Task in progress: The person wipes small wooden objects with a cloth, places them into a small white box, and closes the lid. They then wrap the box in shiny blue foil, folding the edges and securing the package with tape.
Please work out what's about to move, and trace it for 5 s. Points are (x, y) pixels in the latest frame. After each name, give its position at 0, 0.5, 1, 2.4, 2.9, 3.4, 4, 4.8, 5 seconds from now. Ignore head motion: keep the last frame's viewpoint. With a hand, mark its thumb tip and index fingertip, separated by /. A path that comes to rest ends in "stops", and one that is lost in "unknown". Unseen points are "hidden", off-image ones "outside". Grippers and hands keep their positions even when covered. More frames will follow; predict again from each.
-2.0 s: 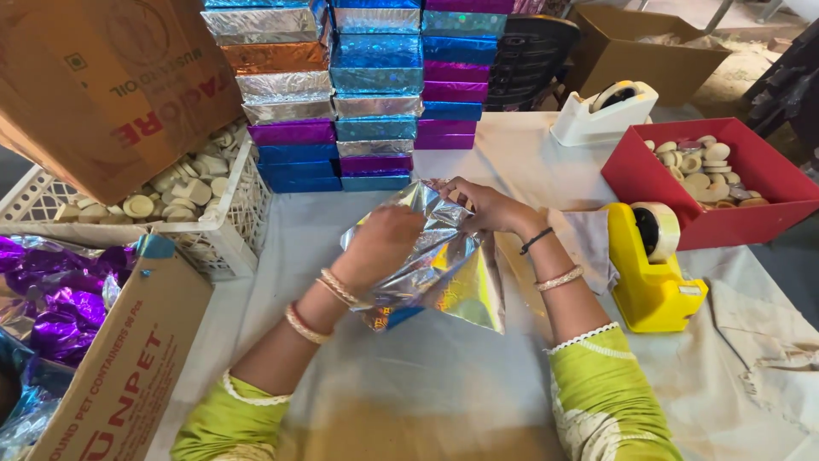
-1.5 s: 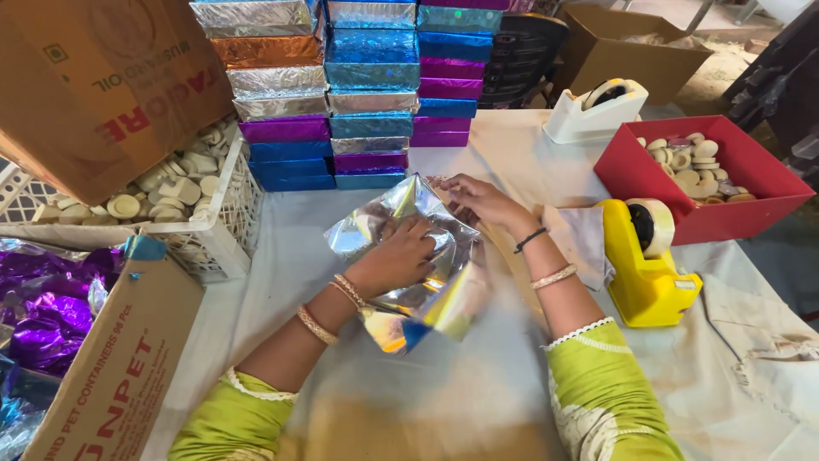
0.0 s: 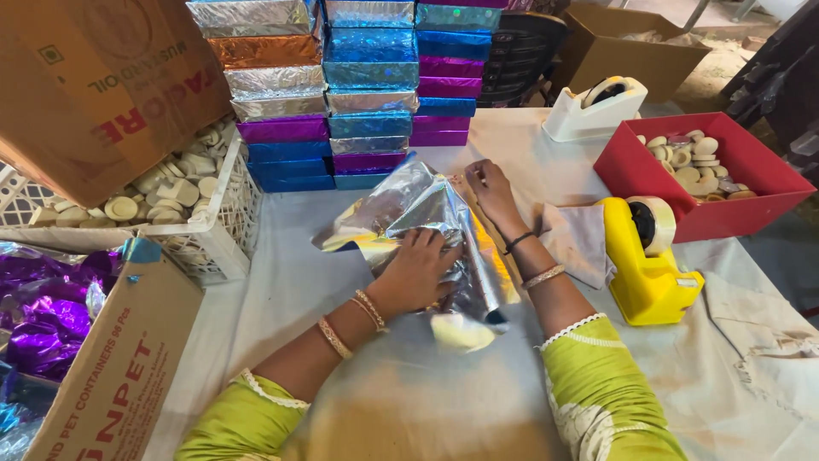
shiny blue and silver foil sheet: (422, 246) (418, 254) (408, 242) (423, 279) (417, 273) (427, 276) (447, 252) stops
small white box: (462, 199) (451, 203) (461, 201) (415, 239) (433, 245) (432, 250) (446, 240) (446, 243) (449, 249)
left hand: (453, 289)/(460, 249) (431, 277)/(433, 247) (439, 281)/(443, 236) (405, 239)/(403, 203) (424, 281)/(425, 224) (411, 288)/(437, 226) (429, 251)/(421, 214) (397, 215)/(397, 207) (419, 249)/(423, 216)
right hand: (465, 175)/(469, 171) (443, 202)/(454, 177) (460, 186)/(459, 177) (424, 255)/(413, 211) (455, 220)/(463, 205) (459, 200)/(458, 194) (479, 205)/(473, 184) (501, 215)/(488, 210) (506, 214)/(497, 219)

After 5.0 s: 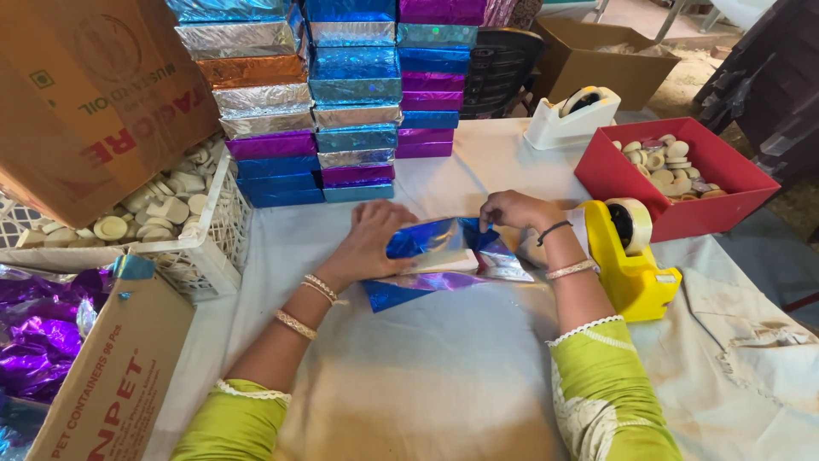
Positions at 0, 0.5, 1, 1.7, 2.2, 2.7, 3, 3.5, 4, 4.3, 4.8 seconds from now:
small white box: (438, 257) (430, 264) (437, 269) (433, 268) (433, 265) (458, 258) hidden hidden hidden hidden hidden
left hand: (409, 259)/(410, 226) (416, 289)/(423, 259) (417, 286)/(417, 265) (394, 286)/(420, 243) (409, 283)/(424, 262) (450, 280)/(441, 277) (437, 231)/(428, 228) (432, 240)/(427, 236) stops
right hand: (493, 221)/(484, 226) (457, 268)/(442, 243) (464, 294)/(460, 271) (459, 277)/(447, 257) (463, 276)/(444, 253) (463, 245)/(451, 237) (483, 215)/(455, 233) (493, 288)/(471, 264) (508, 267)/(517, 260) (507, 249)/(501, 243) (510, 260)/(509, 247)

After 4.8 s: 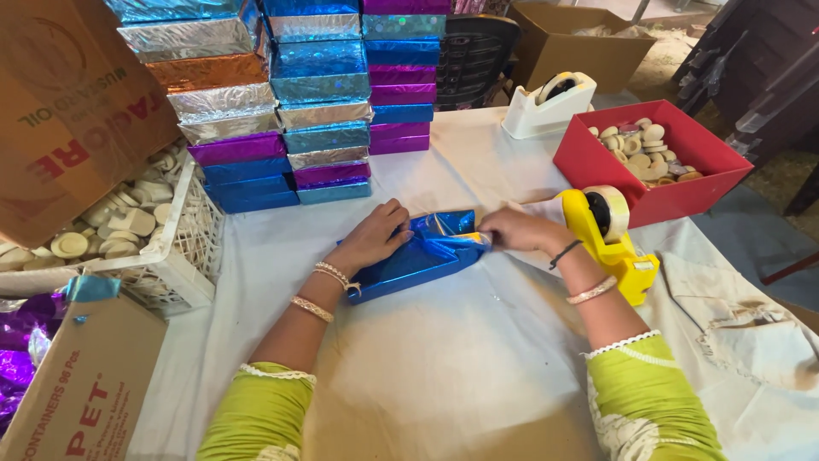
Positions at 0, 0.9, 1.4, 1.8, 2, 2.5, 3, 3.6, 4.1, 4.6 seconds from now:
shiny blue and silver foil sheet: (413, 252) (418, 253) (433, 277) (433, 281) (433, 277) (422, 277) (432, 277) (427, 283) (423, 274) (420, 277)
left hand: (411, 236)/(403, 230) (410, 230)/(403, 229) (413, 245)/(402, 235) (415, 252)/(404, 235) (414, 252)/(404, 235) (413, 251)/(401, 235) (414, 252)/(403, 237) (405, 249)/(400, 231) (372, 230)/(384, 227) (389, 217)/(373, 228)
right hand: (487, 253)/(485, 240) (484, 222)/(479, 221) (462, 239)/(459, 220) (449, 234)/(446, 211) (450, 230)/(445, 220) (455, 241)/(438, 216) (475, 218)/(464, 205) (429, 280)/(418, 249) stops

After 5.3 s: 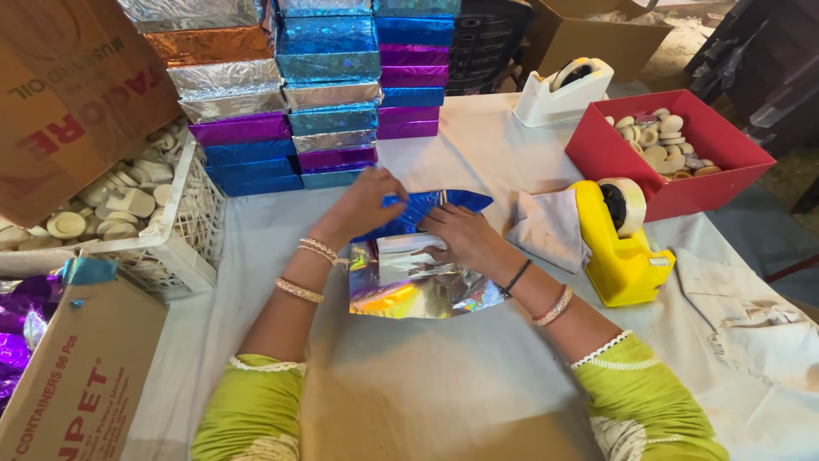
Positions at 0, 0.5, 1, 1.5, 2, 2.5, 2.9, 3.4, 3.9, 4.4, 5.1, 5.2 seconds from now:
shiny blue and silver foil sheet: (420, 255) (422, 247) (421, 247) (418, 233) (414, 232) (416, 228) stops
left hand: (399, 205)/(395, 196) (412, 248)/(411, 229) (450, 318)/(456, 299) (448, 274)/(451, 271) (418, 210)/(410, 205) stops
right hand: (432, 253)/(425, 230) (434, 253)/(426, 230) (434, 251)/(426, 231) (444, 242)/(430, 230) (451, 216)/(434, 203) (440, 231)/(437, 199) (463, 207)/(466, 189) (479, 221)/(479, 197) (487, 242)/(475, 228) (484, 250)/(484, 239) (495, 251)/(494, 226) (487, 250)/(487, 228)

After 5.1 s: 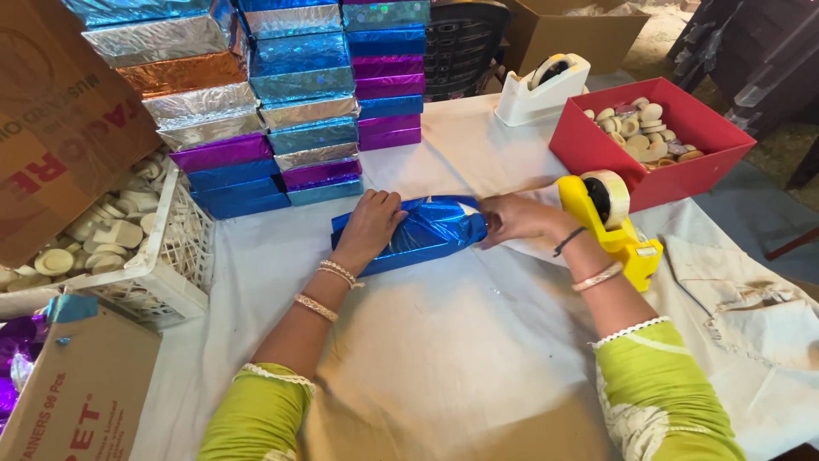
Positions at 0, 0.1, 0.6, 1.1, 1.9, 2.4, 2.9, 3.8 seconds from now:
right hand: (484, 251)/(482, 226) (476, 250)/(475, 229) (468, 219)/(462, 199) (463, 212)/(455, 196) (454, 233)/(442, 209) (477, 213)/(474, 205) (469, 236)/(468, 221) (480, 233)/(493, 236)

